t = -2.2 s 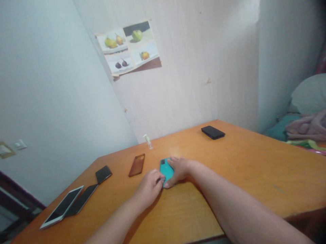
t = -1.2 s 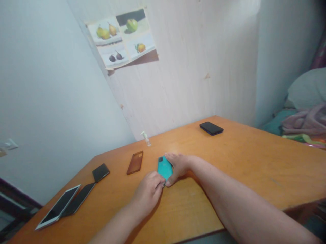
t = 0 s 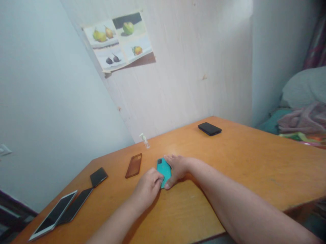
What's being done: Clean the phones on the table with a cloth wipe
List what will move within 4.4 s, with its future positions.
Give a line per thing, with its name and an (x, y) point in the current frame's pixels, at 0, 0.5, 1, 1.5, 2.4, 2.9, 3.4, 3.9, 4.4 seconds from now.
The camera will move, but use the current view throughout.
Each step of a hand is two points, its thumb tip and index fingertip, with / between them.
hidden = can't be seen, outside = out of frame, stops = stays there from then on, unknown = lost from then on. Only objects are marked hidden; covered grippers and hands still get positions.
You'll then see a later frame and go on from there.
left hand: (162, 180)/(164, 184) (162, 172)/(165, 174) (159, 174)/(161, 176) (158, 179)/(159, 181) (159, 162)/(161, 164) (158, 176)/(161, 178) (161, 162)/(163, 165) (161, 174)/(164, 177) (165, 167)/(167, 170)

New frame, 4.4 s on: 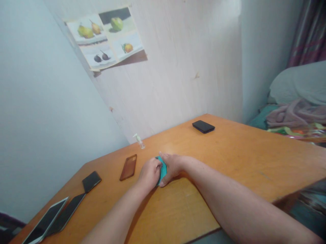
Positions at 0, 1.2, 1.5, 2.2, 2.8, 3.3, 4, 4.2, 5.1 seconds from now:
teal smartphone: (162, 170) (158, 175) (160, 174) (156, 174) (158, 172) (158, 170) stops
small white cloth wipe: hidden (157, 161) (161, 160) (156, 171) (167, 161) hidden hidden hidden hidden
left hand: (160, 167)/(163, 170) (156, 174)/(153, 167) (170, 187)/(158, 165) (158, 185)/(156, 172) (159, 187)/(155, 167) (157, 183)/(152, 167) (156, 183)/(154, 170) (156, 182)/(155, 171) (160, 180)/(153, 175)
right hand: (164, 187)/(159, 154) (157, 161)/(158, 161) (162, 161)/(162, 161) (159, 170)/(158, 173) (168, 163)/(167, 167) (165, 169)/(165, 171) (167, 166)/(165, 162) (164, 172)/(161, 168) (170, 157)/(169, 157)

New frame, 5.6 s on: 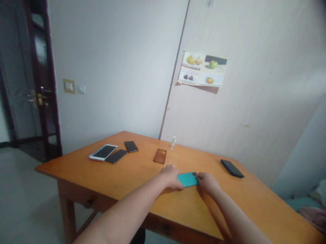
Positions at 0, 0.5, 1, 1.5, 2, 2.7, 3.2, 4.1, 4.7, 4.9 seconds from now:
teal smartphone: (187, 180) (189, 198) (190, 197) (189, 197) (192, 197) (191, 198) (192, 197) (194, 196) (191, 196) (190, 197)
left hand: (185, 191)/(177, 178) (181, 207)/(177, 194) (179, 207)/(178, 196) (179, 206)/(179, 197) (180, 207)/(180, 197) (179, 208)/(181, 197) (180, 208)/(181, 197) (179, 206)/(178, 183) (179, 207)/(177, 179) (179, 207)/(178, 180)
right hand: (197, 177)/(195, 180) (203, 200)/(199, 193) (201, 206)/(201, 195) (198, 207)/(198, 196) (192, 212)/(190, 198) (200, 210)/(198, 198) (194, 209)/(191, 198) (185, 206)/(180, 197) (183, 197)/(179, 191) (186, 195)/(183, 189)

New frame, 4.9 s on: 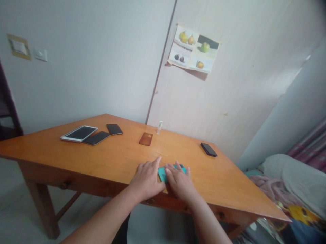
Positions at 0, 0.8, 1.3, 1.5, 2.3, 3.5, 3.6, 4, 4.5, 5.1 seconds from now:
left hand: (161, 181)/(161, 159) (163, 182)/(164, 174) (162, 182)/(164, 171) (161, 180)/(161, 157) (163, 182)/(164, 171) (161, 175)/(163, 173) (162, 174)/(163, 174) (165, 177)/(164, 174) (166, 181)/(164, 173) (166, 181)/(164, 174)
right hand: (168, 171)/(165, 167) (174, 172)/(172, 167) (175, 168)/(174, 164) (164, 172)/(160, 167) (173, 181)/(171, 172) (170, 187)/(167, 177) (177, 181)/(175, 174) (178, 178)/(176, 172) (180, 181)/(182, 173) (177, 178)/(178, 171)

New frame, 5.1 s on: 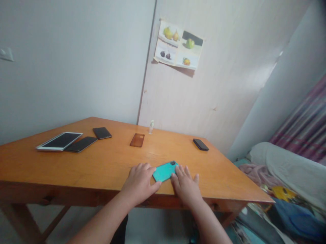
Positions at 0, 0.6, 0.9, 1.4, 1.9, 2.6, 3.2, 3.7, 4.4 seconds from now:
left hand: (159, 182)/(157, 176) (159, 183)/(157, 177) (159, 182)/(157, 177) (159, 183)/(156, 172) (157, 183)/(152, 174) (155, 174)/(155, 169) (157, 175)/(158, 173) stops
right hand: (170, 178)/(172, 171) (166, 173)/(164, 167) (166, 170)/(163, 167) (171, 172)/(170, 166) (175, 170)/(173, 165) (190, 163)/(187, 165) (170, 167)/(167, 170) (181, 163)/(178, 166) (175, 163)/(172, 163)

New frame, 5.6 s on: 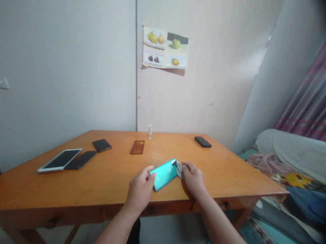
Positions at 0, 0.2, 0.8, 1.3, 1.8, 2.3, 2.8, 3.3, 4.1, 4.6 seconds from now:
small white cloth wipe: (180, 170) (176, 165) (183, 168) (176, 167) (164, 170) (159, 174) (181, 171) (179, 173) (179, 169) (182, 166)
left hand: (154, 174)/(154, 169) (158, 177)/(154, 169) (163, 187)/(157, 177) (161, 187)/(158, 178) (161, 185)/(158, 175) (161, 184)/(158, 173) (162, 187)/(160, 178) (162, 186)/(161, 178) stops
right hand: (184, 166)/(180, 165) (178, 170)/(176, 167) (185, 164)/(185, 166) (178, 173)/(175, 172) (168, 178)/(164, 172) (165, 180)/(161, 174) (182, 182)/(178, 173) (181, 183)/(176, 178) (175, 182)/(171, 175) (181, 176)/(177, 169)

